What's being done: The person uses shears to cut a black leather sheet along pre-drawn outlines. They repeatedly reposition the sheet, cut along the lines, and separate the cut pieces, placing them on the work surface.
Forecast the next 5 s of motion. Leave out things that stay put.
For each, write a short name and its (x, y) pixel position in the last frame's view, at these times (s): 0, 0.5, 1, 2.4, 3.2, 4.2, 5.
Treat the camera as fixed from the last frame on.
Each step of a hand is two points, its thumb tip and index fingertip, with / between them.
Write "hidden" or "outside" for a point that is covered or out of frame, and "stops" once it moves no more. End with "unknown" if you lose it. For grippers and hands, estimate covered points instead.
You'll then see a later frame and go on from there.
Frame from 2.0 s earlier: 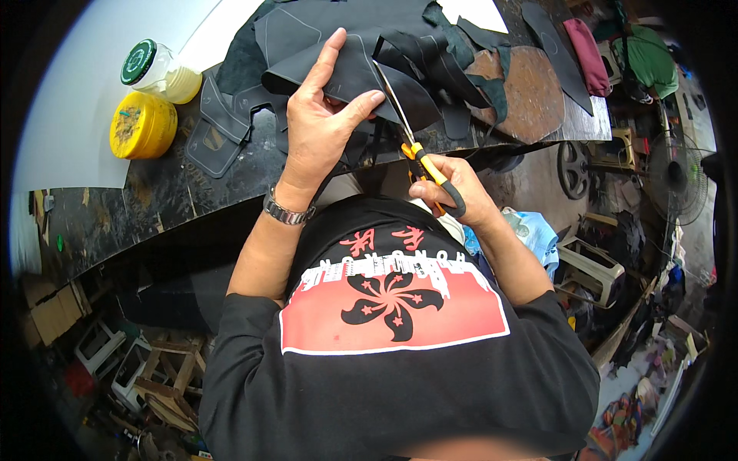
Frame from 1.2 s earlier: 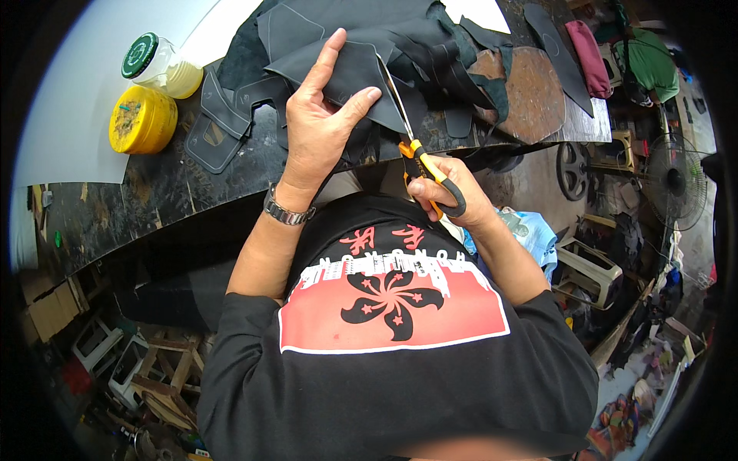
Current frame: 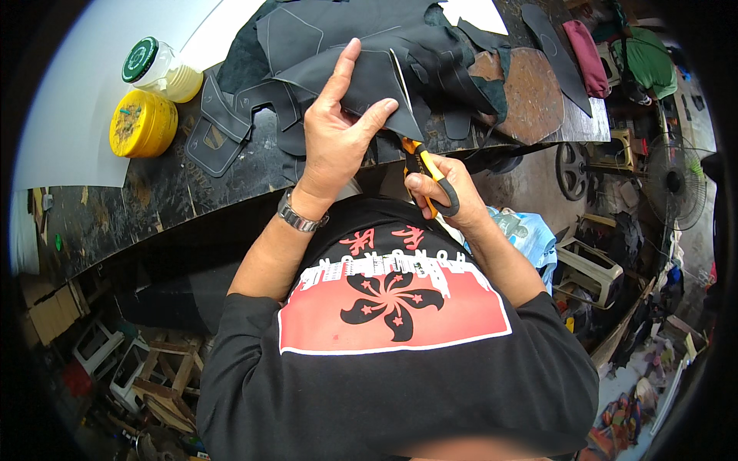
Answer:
yellow-handled shears: (415, 143) (414, 145) (414, 151) (423, 172) (415, 150) (418, 158) (411, 162)
large black leather sheet: (352, 44) (352, 42) (350, 46) (359, 53) stops
left hand: (395, 106)/(358, 46) (398, 106)/(363, 46) (396, 111)/(365, 56) (393, 109)/(348, 58) (387, 102)/(351, 52) (381, 110)/(367, 52) (375, 105)/(356, 43)
right hand: (404, 178)/(412, 183) (400, 179)/(411, 189) (412, 179)/(416, 189) (405, 203)/(412, 203) (415, 183)/(411, 188) (429, 188)/(427, 196) (408, 196)/(419, 203)

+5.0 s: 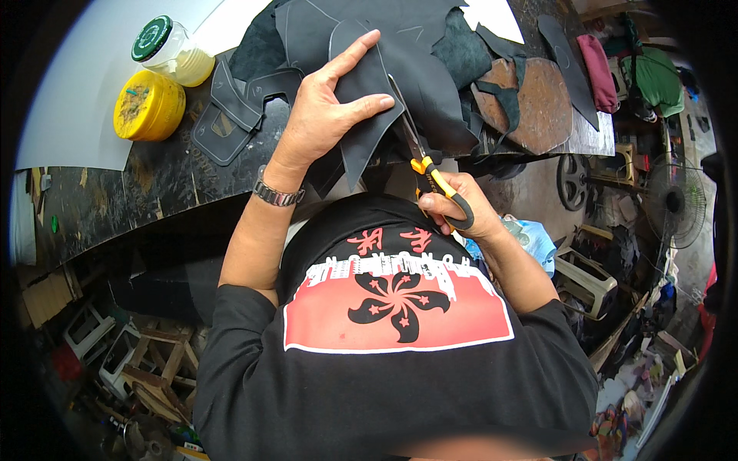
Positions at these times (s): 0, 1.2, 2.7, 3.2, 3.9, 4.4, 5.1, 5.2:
yellow-handled shears: (422, 164) (417, 143) (418, 132) (414, 120) (432, 21) (424, 17) stops
large black leather sheet: (383, 48) (393, 51) (373, 45) (366, 36) (323, 32) stops
pointed black leather cutout: hidden hidden hidden hidden (323, 96) (310, 95) (284, 158) (274, 158)
left hand: (392, 103)/(377, 39) (384, 90)/(376, 42) (378, 105)/(370, 51) (383, 109)/(371, 52) (317, 84)/(269, 47) (315, 101)/(280, 67) (275, 158)/(266, 138) (268, 155)/(260, 143)
right hand: (417, 197)/(426, 205) (417, 172)/(414, 188) (412, 164)/(426, 176) (408, 156)/(423, 169) (431, 59)/(464, 50) (357, 106)/(354, 91) (290, 120)/(280, 111) (278, 125)/(264, 116)

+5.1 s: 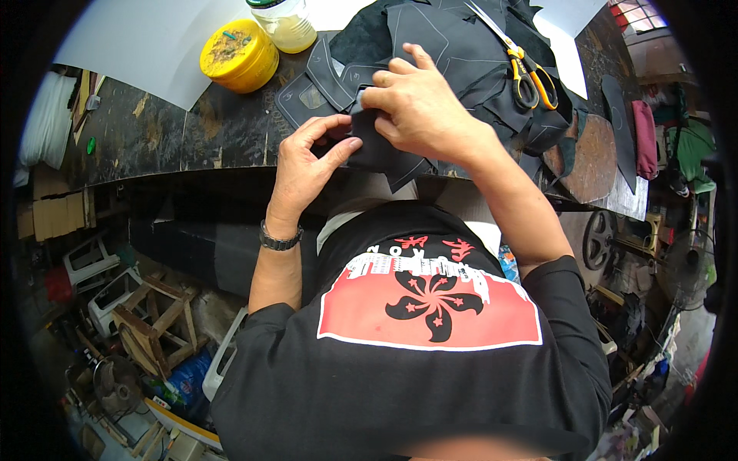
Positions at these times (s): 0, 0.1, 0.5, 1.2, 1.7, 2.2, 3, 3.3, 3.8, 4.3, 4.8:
pointed black leather cutout: (375, 144) (364, 141) (341, 145) (373, 103) (466, 79) stops
curved black leather strip: (326, 78) (326, 78) (326, 78) (326, 78) (322, 72) (294, 81) (404, 82) (505, 64) (488, 65) (488, 64) (463, 30)
U-shaped black leather piece: (300, 103) (300, 103) (300, 103) (300, 103) (300, 103) (305, 126) (387, 137) (396, 129) (403, 88) (406, 48) (403, 35)
left hand: (356, 143)/(350, 123) (349, 139)/(343, 126) (321, 144)/(314, 131) (353, 130)/(348, 115) (327, 87)/(291, 69) (292, 86)/(284, 80) (398, 98)/(394, 84) (399, 99)/(399, 81) (405, 100)/(414, 75) (396, 40)/(400, 25) (406, 30)/(406, 11)
right hand: (381, 113)/(373, 102) (366, 113)/(355, 101) (342, 98)/(353, 82) (367, 125)/(364, 113) (442, 102)/(447, 70) (457, 104)/(470, 77) (425, 118)/(430, 112) (486, 89)/(492, 91) (481, 92)/(486, 84) (481, 92)/(485, 85) (466, 66)/(471, 53)

